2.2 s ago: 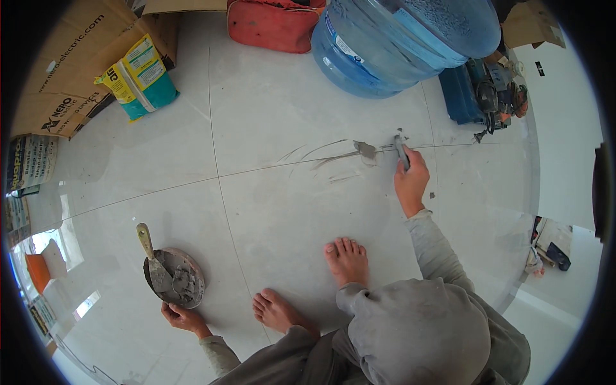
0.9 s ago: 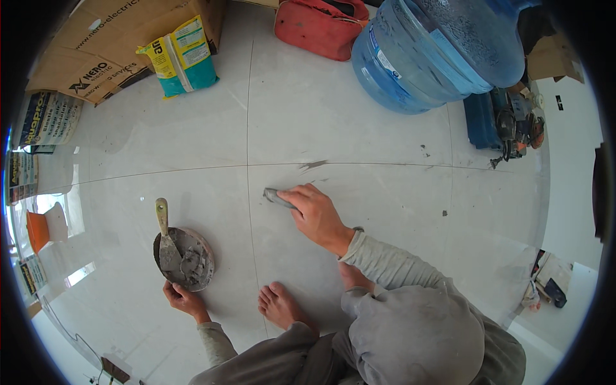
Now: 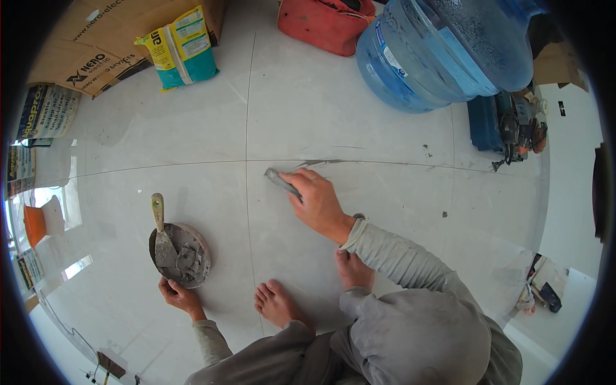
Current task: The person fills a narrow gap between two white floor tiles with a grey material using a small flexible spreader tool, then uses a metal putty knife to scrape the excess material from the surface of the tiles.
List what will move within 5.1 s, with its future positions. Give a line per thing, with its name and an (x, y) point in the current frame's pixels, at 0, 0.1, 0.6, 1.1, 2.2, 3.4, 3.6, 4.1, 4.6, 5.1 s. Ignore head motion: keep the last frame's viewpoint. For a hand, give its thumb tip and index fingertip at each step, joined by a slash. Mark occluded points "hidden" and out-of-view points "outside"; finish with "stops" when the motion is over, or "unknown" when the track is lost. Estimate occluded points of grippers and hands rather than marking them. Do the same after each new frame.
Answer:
small grey flexible spreader: (282, 183) (272, 190) (364, 156) (273, 154) (326, 179) (206, 285) (218, 288) (233, 287) (216, 268) (218, 293)
metal putty knife with green handle: (161, 232) (161, 232) (161, 232) (161, 232) (161, 232) (170, 311) (195, 317) (207, 329) (207, 352) (192, 328)
left hand: (169, 278)/(167, 271) (169, 277)/(167, 271) (172, 274)/(169, 268) (172, 276)/(170, 269) (159, 272)/(151, 265) (180, 322)/(173, 321) (207, 334)/(206, 342) (221, 351)/(221, 363) (215, 371)/(209, 379) (178, 352)/(166, 344)
right hand: (298, 190)/(289, 171) (296, 191)/(285, 176) (360, 173)/(353, 155) (287, 170)/(273, 161) (328, 176)/(326, 166) (201, 270)/(197, 273) (207, 273)/(202, 280) (219, 271)/(211, 277) (215, 265)/(199, 255) (223, 287)/(203, 279)

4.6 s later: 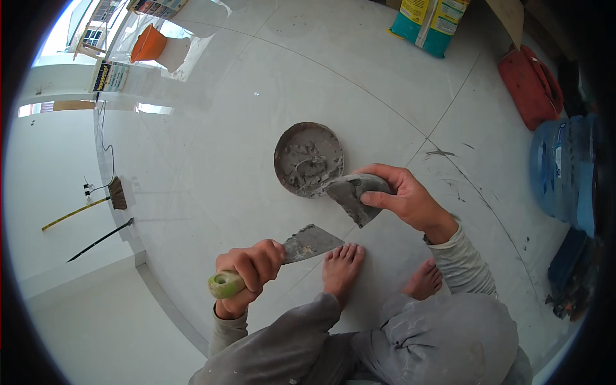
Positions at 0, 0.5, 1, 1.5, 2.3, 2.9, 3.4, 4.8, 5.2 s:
small grey flexible spreader: (358, 195) (339, 217) (409, 205) (397, 186) (493, 213) (483, 215) (488, 215) (486, 217) (490, 211)
metal putty knife with green handle: (279, 258) (291, 227) (292, 213) (422, 183) (487, 74) (489, 51) (488, 59) (399, 182) (394, 146)
left hand: (267, 280)/(254, 283) (249, 237)/(242, 221) (262, 214)/(251, 209) (367, 211)/(353, 191) (454, 75)/(454, 71) (468, 57)/(460, 51) (466, 71)/(463, 58) (368, 204)/(375, 177) (351, 156)/(364, 140)
right hand: (364, 192)/(351, 174) (351, 215)/(336, 195) (421, 201)/(411, 182) (413, 186)/(400, 181) (500, 219)/(495, 202) (492, 217)/(489, 207) (496, 218)/(494, 206) (497, 220)/(494, 204) (497, 217)/(495, 198)

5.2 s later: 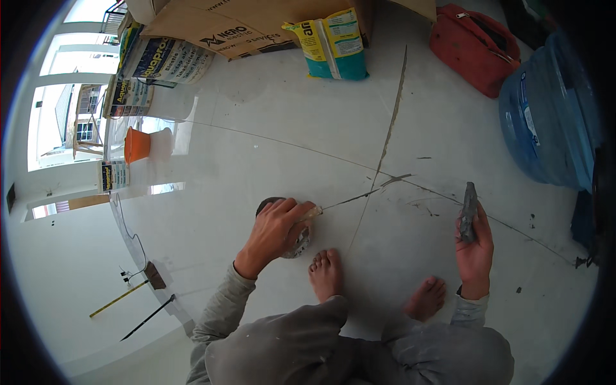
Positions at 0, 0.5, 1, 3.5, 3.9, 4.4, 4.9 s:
small grey flexible spreader: (469, 212) (469, 214) (467, 212) (478, 207) (477, 204) (478, 204) (476, 184)
metal putty knife with green handle: (322, 209) (324, 166) (263, 146) (223, 196) stops
left hand: (304, 220)/(310, 202) (303, 171)/(313, 157) (244, 146)/(252, 136) (441, 134)/(413, 88) (443, 101)/(412, 63) (441, 102)/(417, 63) (468, 129)/(443, 84)
right hand: (477, 216)/(472, 194) (479, 217)/(477, 198) (474, 215)/(474, 196) (487, 207)/(489, 189) (487, 203)/(488, 186) (488, 204)/(489, 187) (484, 181)/(485, 163)

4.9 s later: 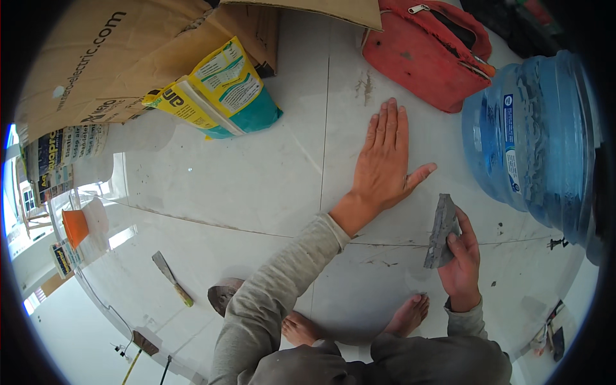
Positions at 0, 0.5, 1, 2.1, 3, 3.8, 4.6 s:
small grey flexible spreader: (442, 232) (350, 63) (328, 105) (329, 199) (340, 69) (323, 229) (321, 259)
left hand: (427, 164)/(391, 108) (289, 190)/(259, 162) (290, 191)/(259, 161) (284, 189)/(259, 161) (284, 191)/(262, 164) (269, 193)/(250, 171) (265, 193)/(249, 173)
right hand: (452, 231)/(450, 200) (351, 71)/(355, 55) (337, 119)/(329, 105) (335, 225)/(325, 204) (350, 77)/(345, 59) (332, 249)/(323, 230) (334, 275)/(321, 258)

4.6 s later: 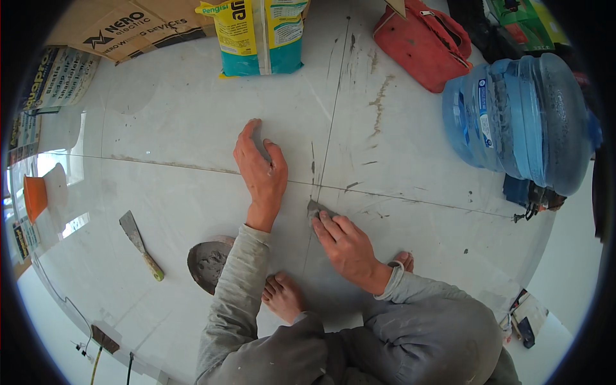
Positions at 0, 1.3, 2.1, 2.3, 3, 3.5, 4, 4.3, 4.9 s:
small grey flexible spreader: (319, 210) (372, 198) (479, 216) (456, 216) (467, 230) (424, 216) (464, 230) (474, 202) (477, 258)
left hand: (267, 139)/(255, 117) (264, 139)/(254, 118) (251, 139)/(242, 118) (247, 137)/(238, 117) (243, 135)/(233, 116) stops
right hand: (331, 227)/(320, 208) (379, 220)/(367, 208) (477, 218)/(486, 211) (455, 224)/(463, 213) (466, 233)/(473, 223) (432, 233)/(437, 218) (466, 234)/(471, 224) (472, 210)/(478, 201) (472, 257)/(478, 252)

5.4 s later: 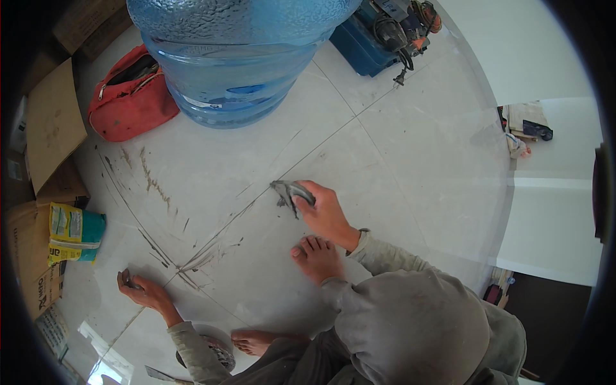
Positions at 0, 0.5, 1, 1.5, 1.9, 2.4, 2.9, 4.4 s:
small grey flexible spreader: (293, 194) (294, 174) (192, 276) (180, 257) (191, 256) (118, 152) (160, 260) (221, 225)
metal putty knife with green handle: (165, 377) (165, 377) (165, 377) (165, 377) (165, 377) (165, 377) (165, 377) (161, 310)
left hand: (133, 275)/(120, 269) (133, 272)/(121, 266) (129, 278)/(116, 273) (169, 360)/(153, 358) outside unknown
right hand: (305, 188)/(304, 177) (300, 181)/(296, 162) (212, 278)/(195, 267) (197, 257)/(180, 256) (205, 254)/(186, 254) (119, 159)/(117, 147) (172, 251)/(154, 255) (217, 225)/(215, 209)

